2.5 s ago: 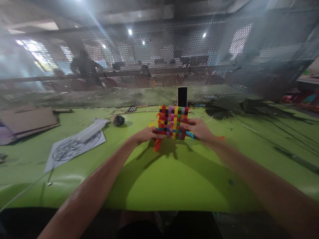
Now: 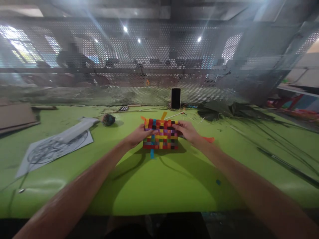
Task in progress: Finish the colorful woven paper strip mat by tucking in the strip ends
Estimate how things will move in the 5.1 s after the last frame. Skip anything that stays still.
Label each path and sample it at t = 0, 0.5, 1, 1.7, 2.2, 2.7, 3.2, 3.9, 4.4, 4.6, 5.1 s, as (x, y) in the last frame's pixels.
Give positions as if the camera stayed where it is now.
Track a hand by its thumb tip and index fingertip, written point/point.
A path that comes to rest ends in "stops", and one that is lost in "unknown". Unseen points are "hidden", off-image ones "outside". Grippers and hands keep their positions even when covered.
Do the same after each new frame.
left hand: (159, 132)/(158, 128) (161, 131)/(159, 131) (157, 123)/(154, 126) (156, 122)/(153, 124) (155, 122)/(152, 123) (156, 124)/(154, 124) (156, 123)/(155, 123) (158, 125)/(156, 125) stops

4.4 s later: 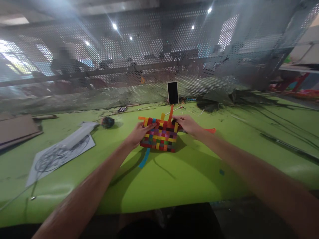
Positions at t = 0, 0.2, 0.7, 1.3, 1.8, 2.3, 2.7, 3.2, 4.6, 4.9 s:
colorful woven paper mat: (159, 135) (159, 135) (159, 134) (160, 122) (161, 123) (160, 123) (159, 130) (153, 145) (153, 140) (151, 134)
left hand: (157, 124)/(156, 123) (157, 123)/(156, 123) (157, 123)/(156, 123) (155, 123)/(157, 120) (157, 131)/(163, 126) (155, 123)/(154, 122) (154, 121)/(152, 122) (155, 134)/(151, 134) (116, 141)/(118, 139) (137, 143)/(135, 136)
right hand: (170, 117)/(172, 125) (171, 118)/(172, 123) (170, 119)/(172, 122) (175, 112)/(175, 113) (175, 116)/(175, 115) (175, 115)/(175, 115) (174, 114)/(171, 113) (168, 141)/(165, 140) (163, 137)/(165, 137) (166, 132)/(170, 131)

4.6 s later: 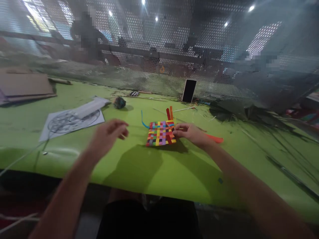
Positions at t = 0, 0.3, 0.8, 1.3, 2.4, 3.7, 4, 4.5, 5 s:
colorful woven paper mat: (161, 133) (162, 127) (168, 112) (172, 114) (170, 111) (171, 113) (170, 111) (172, 113) (174, 116)
left hand: (127, 124)/(128, 123) (146, 131)/(144, 124) (163, 114)/(163, 113) (170, 114)/(168, 113) (173, 122)/(173, 119) (174, 125)/(173, 121) (172, 124)/(171, 118) (173, 125)/(172, 120) (175, 129)/(175, 124)
right hand: (172, 133)/(173, 133) (177, 129)/(180, 130) (179, 126)/(177, 127) (181, 126)/(178, 127) (183, 124)/(188, 127) (180, 127)/(179, 126) (184, 126)/(181, 125) (183, 130)/(181, 128) (179, 132)/(177, 130)

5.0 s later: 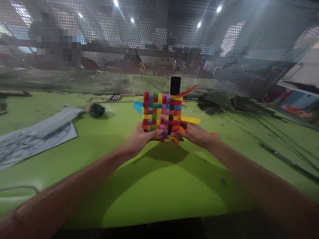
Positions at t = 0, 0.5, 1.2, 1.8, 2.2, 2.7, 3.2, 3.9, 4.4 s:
colorful woven paper mat: (162, 116) (160, 115) (155, 116) (156, 114) (162, 114) (167, 113) (160, 111) (160, 114) (161, 114)
left hand: (166, 131)/(165, 125) (163, 127)/(163, 123) (160, 126)/(160, 122) (163, 128)/(161, 125) (160, 127)/(159, 120) (167, 124)/(166, 120) (165, 125)/(163, 120) stops
right hand: (171, 134)/(169, 132) (171, 130)/(169, 130) (168, 130)/(168, 125) (169, 125)/(170, 127) (172, 123)/(173, 123) (172, 126)/(173, 126) (173, 126)/(170, 124) (172, 123)/(173, 122) (176, 120)/(180, 123)

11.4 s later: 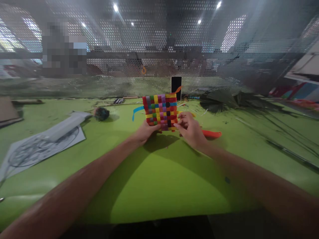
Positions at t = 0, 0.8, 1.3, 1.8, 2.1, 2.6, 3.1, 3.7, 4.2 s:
colorful woven paper mat: (160, 112) (163, 115) (163, 116) (163, 116) (164, 116) (166, 116) (165, 116) stops
right hand: (176, 124)/(177, 120) (174, 122)/(174, 127) (175, 122)/(176, 128) (173, 122)/(177, 128) (172, 123)/(177, 129) (172, 125)/(173, 130) (173, 125)/(174, 130) (172, 126)/(175, 121) (174, 123)/(176, 123)

